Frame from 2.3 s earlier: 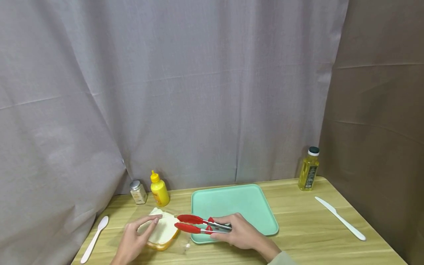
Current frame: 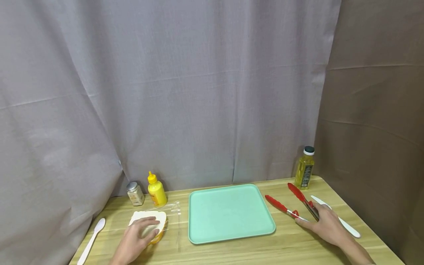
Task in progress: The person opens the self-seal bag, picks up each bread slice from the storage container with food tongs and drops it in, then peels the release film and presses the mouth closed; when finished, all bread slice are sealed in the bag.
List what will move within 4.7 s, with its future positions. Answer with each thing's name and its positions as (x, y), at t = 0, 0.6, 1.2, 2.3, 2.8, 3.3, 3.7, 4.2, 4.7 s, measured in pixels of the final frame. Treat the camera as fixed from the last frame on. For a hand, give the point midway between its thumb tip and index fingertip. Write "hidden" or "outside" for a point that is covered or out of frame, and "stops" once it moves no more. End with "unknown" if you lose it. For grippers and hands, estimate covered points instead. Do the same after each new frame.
left hand: (168, 224) (175, 225) (177, 207) (185, 206) stops
right hand: (308, 210) (296, 194) (236, 192) (189, 204) (187, 206) (185, 204) (185, 205) stops

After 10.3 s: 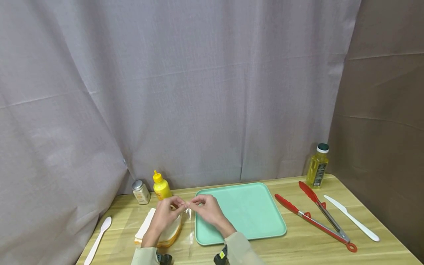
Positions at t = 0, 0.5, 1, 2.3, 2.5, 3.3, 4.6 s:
thin clear release film strip: hidden (189, 215) (192, 216) (201, 234) (204, 240) (228, 261) (237, 257)
right hand: (196, 202) (199, 212) (207, 219) (227, 246) (232, 250) outside (258, 244)

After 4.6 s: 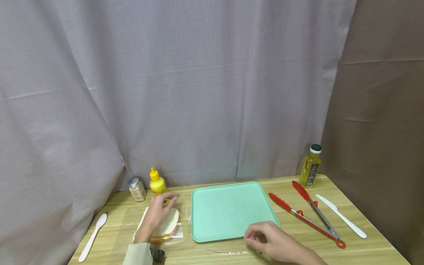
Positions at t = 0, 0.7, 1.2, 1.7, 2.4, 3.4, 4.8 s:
clear self-seal bag with bread slices: (158, 225) (158, 224) (158, 225) (158, 225) (156, 223) (167, 221) (236, 193)
left hand: (186, 196) (186, 197) (183, 199) (179, 197) (175, 194) (168, 184) (217, 172)
right hand: (252, 241) (193, 251) (185, 247) (183, 241) (183, 244) (204, 210) (267, 164)

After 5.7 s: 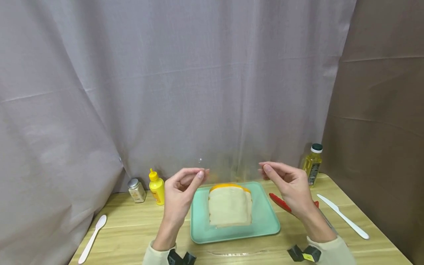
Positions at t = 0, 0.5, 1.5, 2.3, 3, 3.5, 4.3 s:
clear self-seal bag with bread slices: (231, 199) (232, 201) (231, 200) (231, 205) (229, 206) stops
left hand: (212, 173) (212, 174) (203, 169) (202, 173) (201, 176) (199, 175) (203, 178)

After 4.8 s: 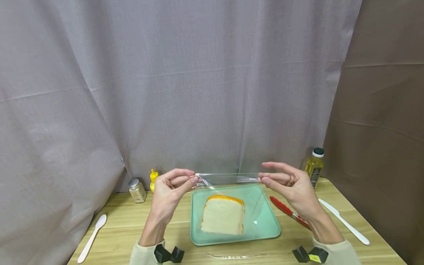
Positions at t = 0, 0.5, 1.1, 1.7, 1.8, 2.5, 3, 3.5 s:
clear self-seal bag with bread slices: (225, 209) (229, 207) (215, 209) (163, 208) (151, 210) (161, 220) (155, 228) (148, 227)
left hand: (203, 177) (203, 176) (193, 181) (152, 175) (149, 174) (184, 189) (185, 201) (193, 200)
right hand: (271, 174) (272, 174) (255, 182) (205, 203) (199, 207) (198, 230) (187, 248) (172, 254)

